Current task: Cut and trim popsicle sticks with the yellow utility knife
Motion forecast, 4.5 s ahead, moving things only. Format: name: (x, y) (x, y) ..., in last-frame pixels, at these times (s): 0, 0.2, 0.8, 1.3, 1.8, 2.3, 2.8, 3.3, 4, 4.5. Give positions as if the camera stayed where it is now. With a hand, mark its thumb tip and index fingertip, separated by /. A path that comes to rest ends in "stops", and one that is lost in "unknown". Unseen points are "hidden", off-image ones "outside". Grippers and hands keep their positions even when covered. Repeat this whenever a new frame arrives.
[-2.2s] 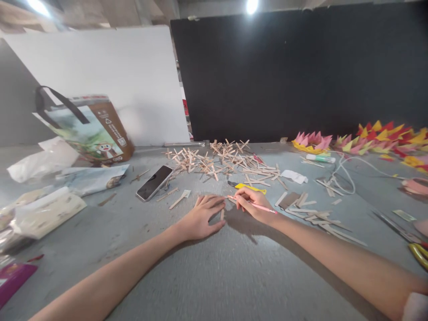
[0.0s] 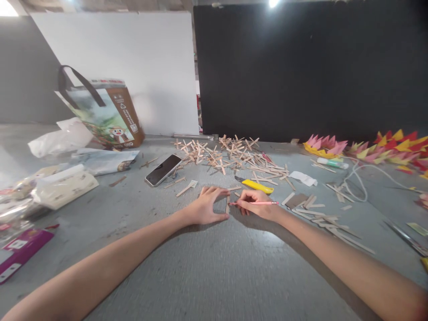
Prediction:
left hand: (228, 217)/(231, 195) (228, 217)/(231, 195) (228, 217)/(231, 195) (226, 207)/(230, 192) (229, 220)/(230, 195) (229, 219)/(230, 195) (229, 219)/(230, 195) (229, 219)/(231, 195) (215, 190)/(215, 182) (222, 199)/(221, 187)

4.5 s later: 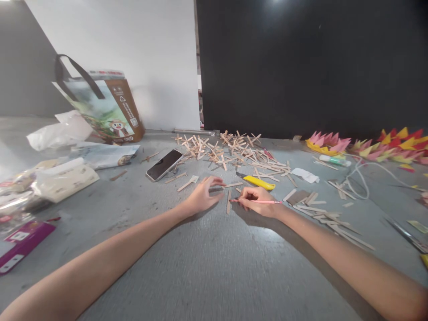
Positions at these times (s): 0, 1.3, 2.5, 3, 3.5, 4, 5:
pink pencil: (256, 202) (256, 203) hidden hidden (279, 177) stops
yellow utility knife: (257, 182) (257, 182) (256, 181) (255, 179) (253, 202) stops
wooden popsicle stick: (229, 202) (229, 202) (228, 210) (234, 210) stops
left hand: (223, 194)/(222, 183) (219, 195)/(224, 186) (222, 195)/(230, 195) (229, 204)/(226, 206) (227, 203)/(226, 203) stops
right hand: (239, 202)/(246, 206) (238, 202)/(246, 206) (275, 180)/(262, 178) (256, 182)/(256, 181) (254, 203)/(248, 205) (253, 205)/(244, 203) (256, 205)/(242, 204)

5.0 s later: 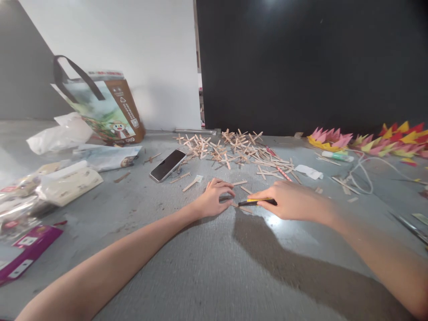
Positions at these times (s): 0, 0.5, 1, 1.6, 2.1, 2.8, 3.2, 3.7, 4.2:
yellow utility knife: (258, 202) (258, 201) (258, 202) (255, 200) (251, 195) (259, 191) (262, 205) (260, 212) (259, 210)
wooden popsicle stick: (241, 209) (241, 208) (241, 209) (240, 209) (240, 208) (232, 188) (234, 189) (232, 194) (232, 194)
left hand: (232, 202)/(234, 199) (232, 202)/(235, 200) (233, 202)/(234, 200) (233, 201)/(235, 198) (220, 185)/(227, 186) (202, 180)/(204, 170) (238, 203)/(239, 188) (231, 204)/(236, 189) (232, 209)/(237, 193)
right hand: (263, 202)/(249, 202) (263, 201)/(250, 201) (262, 202)/(249, 201) (258, 201)/(254, 207) (258, 198)/(262, 206) (259, 194)/(247, 188) (265, 210)/(255, 197) (262, 216)/(250, 207) (262, 213)/(249, 206)

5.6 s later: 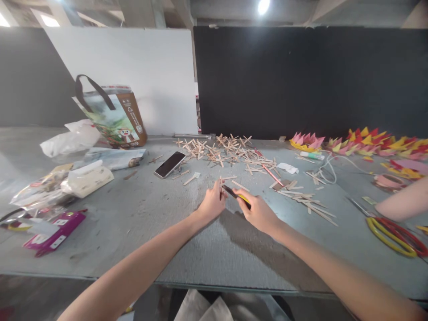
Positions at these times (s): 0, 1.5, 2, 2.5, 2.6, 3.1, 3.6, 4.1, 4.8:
yellow utility knife: (238, 197) (238, 197) (241, 200) (240, 197) (240, 197) (240, 197) (236, 195) (251, 194) (254, 185)
wooden popsicle stick: (221, 184) (218, 180) (222, 181) (220, 180) (220, 180) (221, 180) (219, 179) (190, 167) (231, 204)
left hand: (222, 195)/(226, 184) (221, 188)/(222, 177) (221, 192)/(226, 182) (220, 189)/(223, 184) (219, 190)/(221, 186) (222, 190)/(223, 181) (220, 186)/(225, 175) (199, 171)/(190, 160) (229, 201)/(228, 204)
right hand: (239, 199)/(232, 193) (239, 203)/(234, 188) (243, 204)/(235, 198) (241, 204)/(234, 195) (240, 203)/(234, 193) (241, 203)/(233, 194) (237, 202)/(231, 190) (248, 201)/(244, 186) (254, 189)/(246, 181)

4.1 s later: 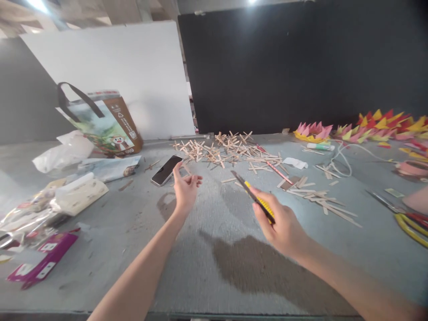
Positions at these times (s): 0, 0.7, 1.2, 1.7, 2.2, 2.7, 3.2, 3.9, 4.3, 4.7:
yellow utility knife: (257, 199) (260, 187) (256, 204) (256, 204) (256, 204) (253, 200) (244, 195) (240, 195) (245, 189) (243, 196)
wooden popsicle stick: (187, 170) (236, 209) (236, 210) (236, 209) (236, 209) (236, 209) (232, 209) (233, 209) (221, 183) (219, 184)
left hand: (198, 175)/(187, 163) (232, 206)/(232, 208) (232, 205)/(232, 207) (232, 205)/(232, 208) (232, 204)/(232, 207) (231, 204)/(231, 206) (221, 192)/(225, 190) (211, 189)/(213, 184) (215, 194)/(213, 178) (224, 195)/(224, 184)
right hand: (255, 208)/(249, 190) (261, 191)/(250, 182) (258, 205)/(247, 202) (258, 206)/(248, 202) (259, 207)/(251, 203) (255, 203)/(246, 203) (248, 198)/(239, 201) (247, 199)/(237, 202) (246, 191)/(236, 183) (244, 201)/(235, 189)

